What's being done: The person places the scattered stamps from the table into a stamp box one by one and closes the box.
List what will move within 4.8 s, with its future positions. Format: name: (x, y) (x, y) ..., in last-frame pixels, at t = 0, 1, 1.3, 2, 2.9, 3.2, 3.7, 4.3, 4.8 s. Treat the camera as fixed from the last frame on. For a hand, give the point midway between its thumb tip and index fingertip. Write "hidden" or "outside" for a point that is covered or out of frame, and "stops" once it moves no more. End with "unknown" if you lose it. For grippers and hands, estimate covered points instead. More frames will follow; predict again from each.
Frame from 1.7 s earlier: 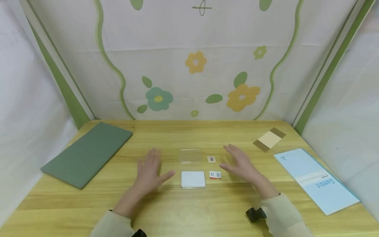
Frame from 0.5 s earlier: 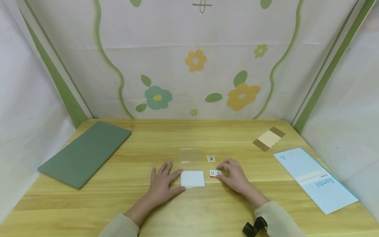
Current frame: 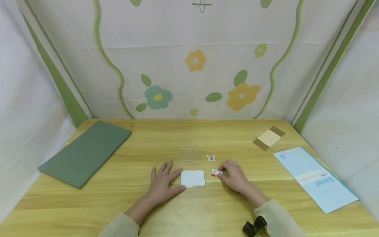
rectangular white stamp with red stripe: (217, 173) (217, 173) (217, 173) (216, 172) (189, 175) (187, 177) stops
right hand: (219, 175) (217, 173) (217, 174) (216, 173) (190, 173) (188, 176) (188, 173) (212, 153) (212, 157)

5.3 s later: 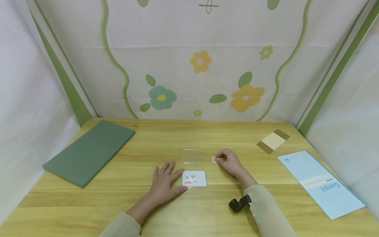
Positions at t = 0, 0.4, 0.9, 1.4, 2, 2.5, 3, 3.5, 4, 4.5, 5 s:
small square stamp with dark picture: (216, 159) (216, 159) (216, 160) (216, 160) (209, 165) (202, 176) stops
right hand: (217, 160) (217, 160) (217, 161) (216, 160) (209, 164) (201, 176) (200, 177) (208, 158) (202, 156) stops

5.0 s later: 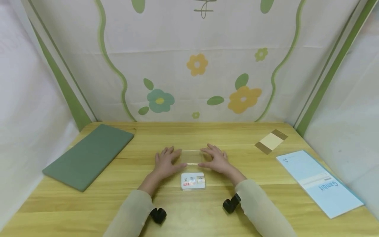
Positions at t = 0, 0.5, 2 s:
clear plastic box lid: (192, 158) (193, 164) (193, 180)
left hand: (183, 158) (185, 164) (184, 183)
right hand: (199, 158) (202, 164) (201, 183)

